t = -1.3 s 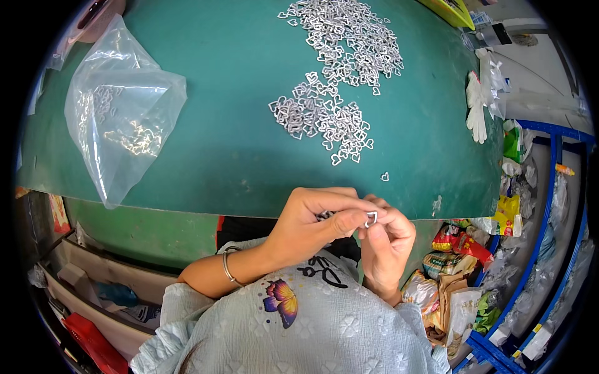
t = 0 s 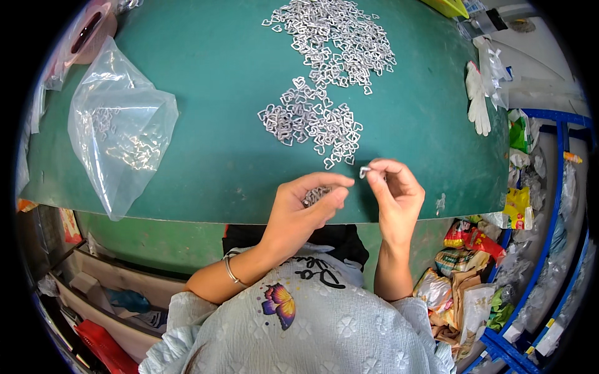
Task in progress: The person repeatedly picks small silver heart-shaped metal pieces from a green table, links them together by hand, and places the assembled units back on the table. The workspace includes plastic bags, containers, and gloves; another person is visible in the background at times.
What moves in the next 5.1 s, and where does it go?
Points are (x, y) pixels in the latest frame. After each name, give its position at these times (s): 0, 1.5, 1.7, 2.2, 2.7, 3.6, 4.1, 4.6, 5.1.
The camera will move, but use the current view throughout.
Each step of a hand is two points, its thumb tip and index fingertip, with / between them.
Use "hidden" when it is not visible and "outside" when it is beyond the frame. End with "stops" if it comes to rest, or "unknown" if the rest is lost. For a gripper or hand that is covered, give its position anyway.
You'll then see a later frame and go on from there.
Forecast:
bunch of silver metal hearts: (315, 196) (323, 211) (323, 209) (306, 208) (305, 209) (303, 211) (304, 206) (306, 195) (308, 214)
silver metal heart: (364, 172) (365, 211) (362, 208) hidden hidden hidden hidden hidden hidden
silver metal heart: hidden hidden (350, 159) (351, 159) (356, 154) (348, 205) (343, 210) (328, 201) hidden
left hand: (342, 193)/(349, 185) (359, 218)/(364, 203) (357, 214)/(359, 199) (310, 176)/(332, 192) (319, 183)/(336, 187) (337, 215)/(346, 191) (335, 204)/(342, 204) (323, 187)/(322, 197) (324, 192)/(337, 198)
right hand: (366, 175)/(372, 164) (363, 219)/(376, 205) (360, 216)/(371, 206) (354, 170)/(362, 161) (360, 161)/(366, 157) (349, 206)/(348, 202) (344, 213)/(351, 203) (369, 171)/(372, 159) (360, 138)/(363, 133)

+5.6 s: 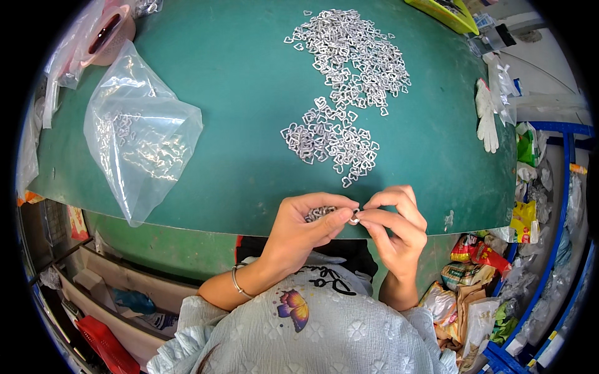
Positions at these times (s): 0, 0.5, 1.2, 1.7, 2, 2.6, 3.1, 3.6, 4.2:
bunch of silver metal hearts: (320, 214) (320, 219) (331, 222) (326, 226) (322, 221) (310, 218) (313, 209) (319, 217) (318, 222)
silver metal heart: (354, 218) (359, 217) (364, 225) (358, 224) (353, 219) hidden hidden hidden hidden
silver metal heart: hidden hidden hidden hidden hidden hidden (377, 181) (359, 213) (358, 221)
left hand: (347, 211)/(354, 206) (347, 218)/(354, 212) (350, 220)/(363, 219) (355, 230)/(362, 222) (351, 227)/(359, 217) (325, 202)/(333, 217) (337, 203)/(345, 199) (349, 215)/(354, 213) (350, 227)/(354, 217)
right hand: (359, 222)/(363, 212) (355, 229)/(366, 210) (355, 230)/(362, 210) (358, 229)/(367, 215) (387, 187)/(391, 176) (366, 171)/(371, 163) (382, 184)/(381, 178) (363, 212)/(364, 208) (362, 221)/(368, 216)

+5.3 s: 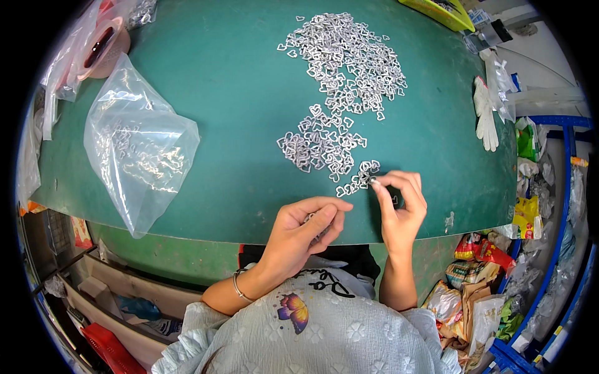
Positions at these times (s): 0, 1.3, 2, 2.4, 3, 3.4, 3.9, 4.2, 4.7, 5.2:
bunch of silver metal hearts: (309, 219) (319, 229) (321, 221) (320, 224) (317, 228) (317, 230) (316, 221) (320, 233) stops
silver metal heart: (373, 180) (353, 228) hidden hidden hidden hidden hidden hidden hidden hidden
silver metal heart: hidden hidden (365, 175) (359, 219) (353, 227) (350, 227) hidden hidden hidden hidden
silver metal heart: hidden hidden hidden hidden hidden hidden hidden (368, 172) (352, 222) (353, 226)
left hand: (333, 204)/(348, 210) (349, 234)/(354, 224) (339, 221)/(342, 226) (349, 227)/(357, 209) (347, 234)/(353, 222) (349, 238)/(354, 219) (333, 223)/(342, 220) (330, 215)/(342, 226) (345, 227)/(352, 217) (349, 234)/(353, 218)
right hand: (377, 186)/(382, 180) (355, 233)/(361, 225) (369, 183)/(374, 174) (365, 220)/(359, 219) (351, 234)/(357, 226) (358, 231)/(361, 224) (381, 178)/(384, 167) (374, 175)/(377, 168) (356, 225)/(360, 217) (349, 235)/(355, 226)

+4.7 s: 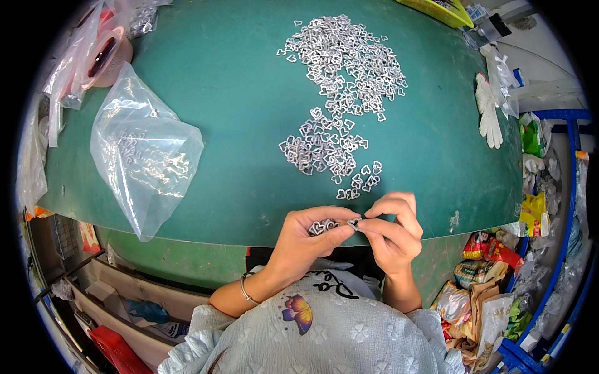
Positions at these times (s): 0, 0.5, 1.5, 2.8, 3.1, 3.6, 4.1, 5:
bunch of silver metal hearts: (323, 226) (321, 230) (322, 226) (319, 232) (318, 234) (320, 231) (323, 239) (321, 228)
silver metal heart: (354, 223) (354, 227) (341, 224) hidden hidden hidden hidden hidden
silver metal heart: hidden hidden hidden (377, 183) (377, 183) (377, 183) (377, 184) (359, 225)
left hand: (347, 229)/(354, 218) (351, 236)/(354, 220) (338, 229)/(346, 221) (350, 237)/(355, 217) (351, 240)/(356, 218) (344, 230)/(343, 239) (330, 210)/(344, 225) (346, 227)/(350, 229)
right hand: (358, 226)/(362, 218) (351, 236)/(357, 227) (396, 192)/(398, 187) (361, 230)/(355, 231) (361, 231)/(357, 231) (356, 231)/(360, 231) (380, 189)/(385, 181) (356, 233)/(365, 218)

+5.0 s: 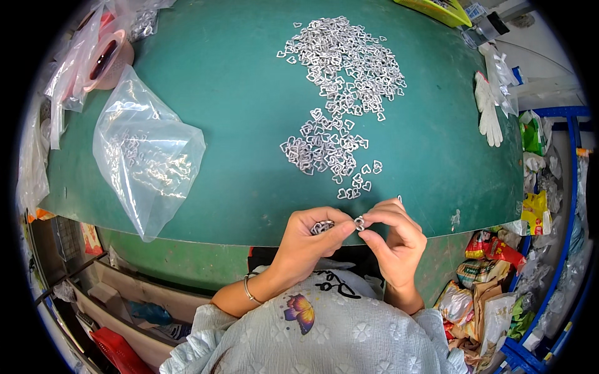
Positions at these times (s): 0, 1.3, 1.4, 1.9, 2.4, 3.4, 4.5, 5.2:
bunch of silver metal hearts: (322, 227) (322, 234) (321, 235) (316, 232) (313, 233) (312, 223) (318, 238) (327, 240)
silver metal heart: (377, 166) (377, 166) (377, 166) (377, 166) (377, 170) (377, 190) (358, 232) (343, 237)
left hand: (347, 226)/(351, 228) (352, 238)/(358, 227) (350, 241)/(358, 228) (342, 234)/(351, 221) (310, 205)/(336, 214) (337, 217)/(345, 219) (350, 242)/(356, 224) (333, 230)/(340, 240)
right hand: (357, 231)/(366, 216) (361, 232)/(366, 226) (361, 232)/(365, 226) (377, 211)/(382, 204) (379, 179)/(385, 169) (380, 197)/(384, 191) (357, 236)/(362, 229) (376, 189)/(384, 175)

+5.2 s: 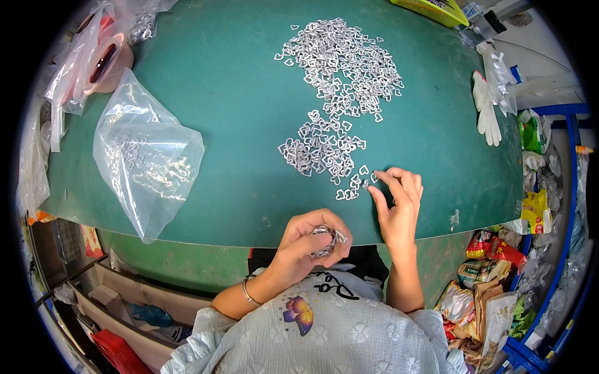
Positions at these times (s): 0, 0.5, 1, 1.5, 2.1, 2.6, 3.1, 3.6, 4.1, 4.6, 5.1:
bunch of silver metal hearts: (325, 241) (317, 224) (317, 236) (319, 237) (320, 238) (324, 236) (326, 240) (323, 239) (357, 259) (420, 258) (439, 233)
silver metal heart: (366, 184) (369, 214) (355, 231) (356, 239) (355, 246) (352, 232) hidden hidden hidden hidden hidden
silver metal heart: (374, 178) (374, 178) (374, 178) (374, 178) (374, 178) (374, 178) (371, 187) (366, 232) (421, 271) (494, 269) (516, 242)
left hand: (330, 230)/(338, 241) (344, 221)/(349, 213) (349, 238)/(353, 225) (348, 239)/(355, 231) (349, 243)/(355, 237) (351, 237)/(342, 235) (333, 246)/(335, 244) (354, 237)/(357, 223) (388, 258)/(389, 258) (442, 258)/(444, 257) (460, 237)/(465, 234)
right hand: (374, 190)/(381, 176) (373, 211)/(370, 205) (361, 233)/(360, 227) (360, 242)/(362, 226) (350, 250)/(358, 239) (352, 239)/(353, 234) (371, 192)/(378, 178) (363, 229)/(366, 218) (392, 260)/(408, 244) (445, 260)/(467, 244) (464, 240)/(484, 223)

